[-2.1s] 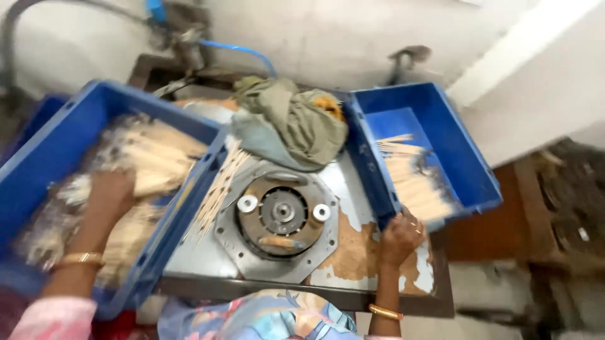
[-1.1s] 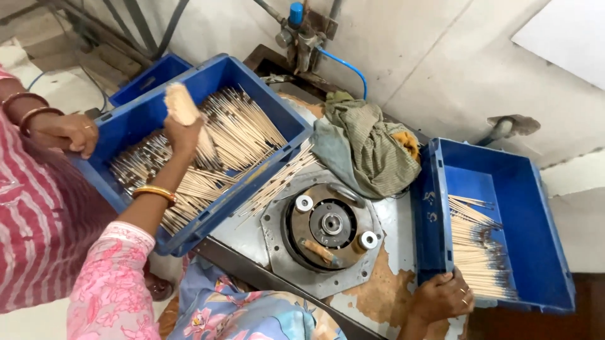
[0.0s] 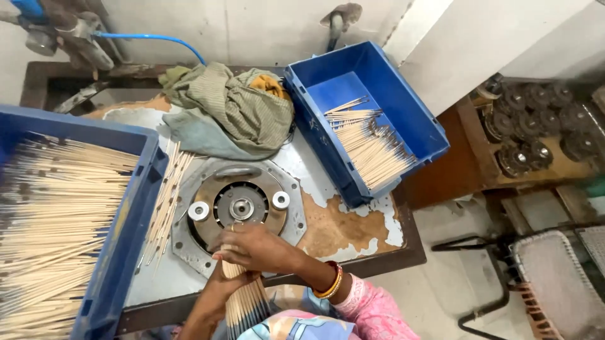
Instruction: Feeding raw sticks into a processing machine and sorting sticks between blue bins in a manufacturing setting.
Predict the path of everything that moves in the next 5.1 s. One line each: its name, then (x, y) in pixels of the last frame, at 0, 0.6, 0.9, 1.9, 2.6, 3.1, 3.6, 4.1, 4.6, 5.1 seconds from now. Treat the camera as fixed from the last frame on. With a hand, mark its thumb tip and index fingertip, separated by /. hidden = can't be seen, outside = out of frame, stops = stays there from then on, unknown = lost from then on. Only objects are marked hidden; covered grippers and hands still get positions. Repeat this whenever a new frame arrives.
large bundle of wooden brush sticks: (242, 288) (236, 285) (236, 294) (233, 281) (234, 301) (226, 289) (197, 292) (203, 292) (204, 286) (193, 296)
small bunch of wooden brush sticks: hidden hidden hidden hidden hidden hidden (276, 206) (246, 202) (227, 255) (245, 198)
left hand: (251, 276)/(247, 258) (252, 276)/(246, 249) (251, 278)/(248, 257) (255, 265)/(255, 251) (250, 286)/(247, 258) (241, 281)/(239, 262) (194, 271)/(198, 267) (213, 279)/(210, 272) (219, 281)/(214, 263) (198, 281)/(196, 275)
right hand: (218, 259)/(218, 251) (212, 258)/(213, 245) (213, 263)/(213, 248) (214, 254)/(211, 243) (218, 267)/(216, 248) (232, 267)/(238, 257) (273, 202)/(270, 204) (242, 207)/(240, 209) (234, 252)/(239, 248) (240, 204)/(246, 203)

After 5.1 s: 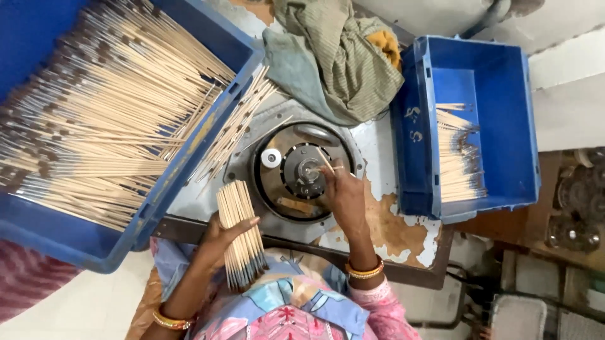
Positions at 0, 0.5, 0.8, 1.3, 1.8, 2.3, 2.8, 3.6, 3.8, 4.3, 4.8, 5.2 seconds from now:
small bunch of wooden brush sticks: (330, 166) (291, 209) (327, 174) (321, 199) (318, 173) (287, 212) (311, 175) (311, 170) (325, 194) (316, 168) (293, 207) (308, 168)
left hand: (251, 224)/(248, 215) (266, 233)/(261, 209) (247, 215)/(250, 212) (261, 230)/(258, 216) (254, 228)/(249, 221) (267, 231)/(263, 214) (247, 231)/(240, 222) (249, 229)/(246, 214) (259, 231)/(256, 218) (250, 222)/(250, 213) (268, 228)/(267, 212) (248, 223)/(246, 210)
right hand: (323, 169)/(327, 171) (302, 212)/(297, 201) (337, 182)/(338, 181) (313, 200)/(308, 194) (325, 182)/(325, 170) (298, 217)/(294, 207) (315, 182)/(315, 174) (320, 179)/(319, 168) (307, 197)/(302, 188) (323, 181)/(325, 171) (304, 214)/(302, 205) (318, 177)/(318, 167)

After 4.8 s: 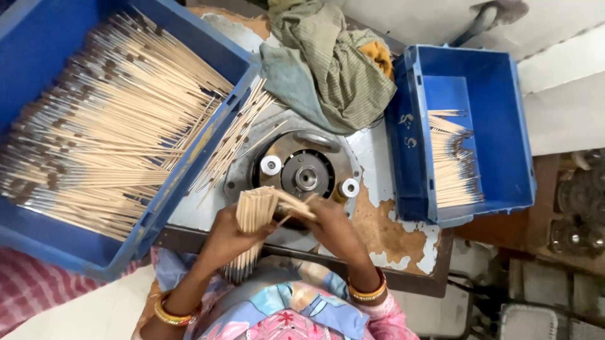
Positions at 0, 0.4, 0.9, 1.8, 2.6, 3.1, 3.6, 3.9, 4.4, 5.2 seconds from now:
large bundle of wooden brush sticks: (251, 229) (240, 237) (249, 226) (251, 230) (249, 229) (249, 232) (245, 230) (248, 232) (242, 232) (244, 241)
small bunch of wooden brush sticks: (297, 206) (311, 170) (356, 182) (319, 170) (324, 172) (306, 196) (311, 167) (312, 190) (312, 169) (309, 174)
left hand: (273, 227)/(272, 212) (253, 223)/(251, 210) (270, 225)/(267, 213) (269, 219)/(264, 214) (267, 221)/(262, 215) (266, 226)/(264, 216) (256, 219)/(256, 211) (265, 222)/(262, 213) (259, 223)/(255, 213) (258, 219)/(258, 212)
right hand: (307, 213)/(305, 204) (322, 178)/(321, 168) (335, 196)/(330, 189) (336, 183)/(337, 175) (336, 183)/(337, 177) (302, 203)/(299, 194) (322, 182)/(322, 168) (303, 202)/(300, 191) (322, 181)/(322, 169) (320, 186)/(321, 169)

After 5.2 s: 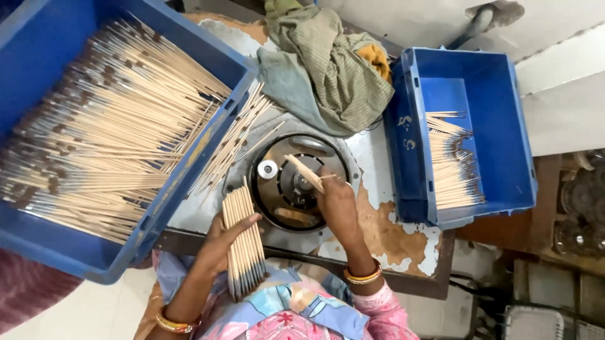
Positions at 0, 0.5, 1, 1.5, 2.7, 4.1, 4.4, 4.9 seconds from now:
large bundle of wooden brush sticks: (243, 242) (249, 230) (243, 240) (249, 230) (241, 237) (246, 236) (242, 234) (247, 228)
small bunch of wooden brush sticks: (307, 175) (285, 214) (308, 176) (327, 172) (310, 176) (308, 173) (311, 183) (306, 175)
left hand: (257, 220)/(257, 213) (266, 232)/(266, 217) (254, 228)/(252, 218) (268, 225)/(262, 215) (257, 231)/(253, 219) (259, 222)/(257, 215) (256, 226)/(252, 217) (259, 216)/(255, 209)
right hand: (319, 186)/(320, 170) (291, 220)/(291, 207) (318, 182)/(318, 175) (335, 185)/(335, 178) (315, 188)/(315, 177) (326, 187)/(323, 168) (314, 195)/(314, 178) (327, 185)/(323, 166)

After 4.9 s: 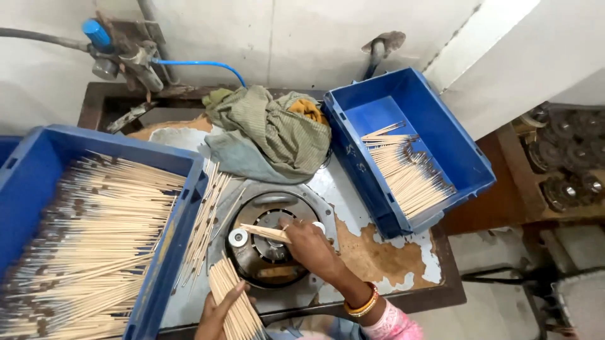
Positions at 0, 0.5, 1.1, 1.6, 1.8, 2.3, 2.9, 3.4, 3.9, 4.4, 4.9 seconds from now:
large bundle of wooden brush sticks: (235, 304) (242, 291) (231, 304) (235, 306) (231, 315) (232, 303) (232, 305) (233, 308) (236, 302) (231, 310) (244, 308)
small bunch of wooden brush sticks: (268, 233) (254, 278) (274, 228) (268, 233) (267, 233) (288, 234) (254, 264) (270, 229) (293, 242) (271, 228) (276, 234)
left hand: (243, 287)/(240, 282) (256, 299)/(252, 280) (243, 303)/(241, 295) (244, 289)/(242, 286) (238, 304)/(239, 299) (251, 294)/(251, 286) (248, 297)/(242, 287) (240, 295)/(241, 290) (256, 295)/(253, 286) (243, 304)/(241, 295) (251, 289)/(249, 284)
right hand: (290, 236)/(281, 220) (271, 278)/(268, 262) (285, 240)/(282, 232) (292, 236)/(282, 222) (288, 238)/(281, 225) (288, 255)/(281, 238) (264, 274)/(264, 255) (288, 237)/(282, 221) (288, 253)/(289, 244) (284, 240)/(279, 228) (294, 237)/(286, 219)

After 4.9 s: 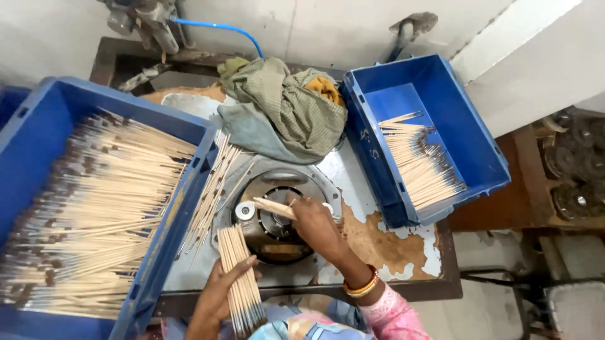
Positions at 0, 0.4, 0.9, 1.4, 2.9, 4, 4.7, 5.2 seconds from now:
large bundle of wooden brush sticks: (241, 279) (231, 283) (231, 281) (243, 260) (232, 282) (231, 273) (235, 270) (227, 282)
small bunch of wooden brush sticks: (278, 209) (270, 219) (274, 205) (256, 250) (281, 214) (286, 230) (254, 255) (272, 207)
left hand: (249, 260)/(247, 256) (244, 269)/(240, 261) (240, 262)/(240, 256) (257, 266)/(252, 249) (246, 274)/(243, 265) (255, 265)/(250, 254) (254, 272)/(249, 262) (240, 269)/(233, 261)
right hand: (296, 213)/(289, 195) (275, 229)/(272, 213) (292, 210)/(284, 199) (275, 256)/(270, 244) (281, 224)/(276, 211) (280, 239)/(282, 230) (261, 255)/(257, 243) (288, 212)/(284, 199)

